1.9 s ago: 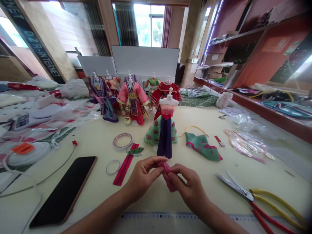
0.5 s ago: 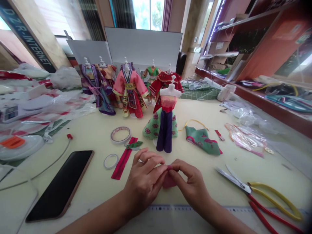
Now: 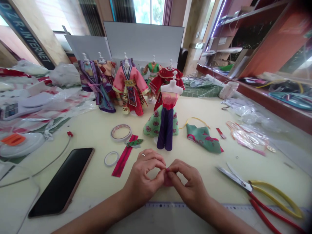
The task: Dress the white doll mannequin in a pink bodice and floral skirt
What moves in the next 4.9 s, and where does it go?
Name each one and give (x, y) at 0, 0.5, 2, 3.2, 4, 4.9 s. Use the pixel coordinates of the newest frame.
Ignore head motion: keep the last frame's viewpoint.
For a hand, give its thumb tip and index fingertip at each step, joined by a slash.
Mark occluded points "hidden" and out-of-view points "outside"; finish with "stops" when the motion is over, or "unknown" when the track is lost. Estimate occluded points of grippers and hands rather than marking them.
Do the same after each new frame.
pink fabric piece with green hem: (167, 178) (167, 179) (168, 189) (168, 197) (171, 192) (166, 193)
left hand: (163, 168)/(166, 174) (164, 169)/(165, 175) (162, 158)/(158, 144) (166, 169)/(168, 151) (170, 174)/(174, 159) (166, 170)/(173, 159)
right hand: (169, 171)/(168, 180) (171, 173)/(169, 182) (168, 183)/(170, 177) (183, 188)/(172, 177) (183, 209)/(172, 195) (172, 230)/(165, 224)

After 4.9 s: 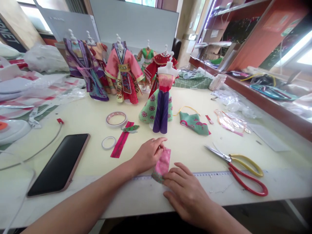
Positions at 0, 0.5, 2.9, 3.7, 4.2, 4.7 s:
red fabric strip: (122, 140) (122, 140) (122, 140) (122, 139) (119, 155) (121, 162)
left hand: (162, 148)/(168, 140) (164, 144)/(164, 139) (104, 211)/(115, 194) (120, 161)/(122, 155) (114, 163)/(120, 160) (121, 139)/(123, 141)
right hand: (168, 191)/(162, 188) (177, 161)/(170, 161) (182, 165)/(178, 162) stops

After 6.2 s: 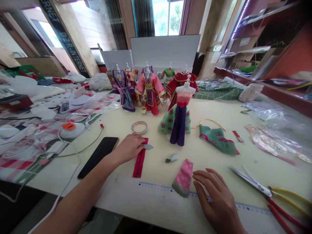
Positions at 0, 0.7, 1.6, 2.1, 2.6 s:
pink fabric piece with green hem: (184, 177) (183, 177) (167, 152) stops
small pale green folded fabric piece: hidden (161, 146) (161, 145) (167, 150) (166, 151)
right hand: (198, 183)/(193, 179) (195, 187)/(188, 184) (242, 194)/(231, 182) (293, 212)/(285, 197) (301, 220)/(291, 197)

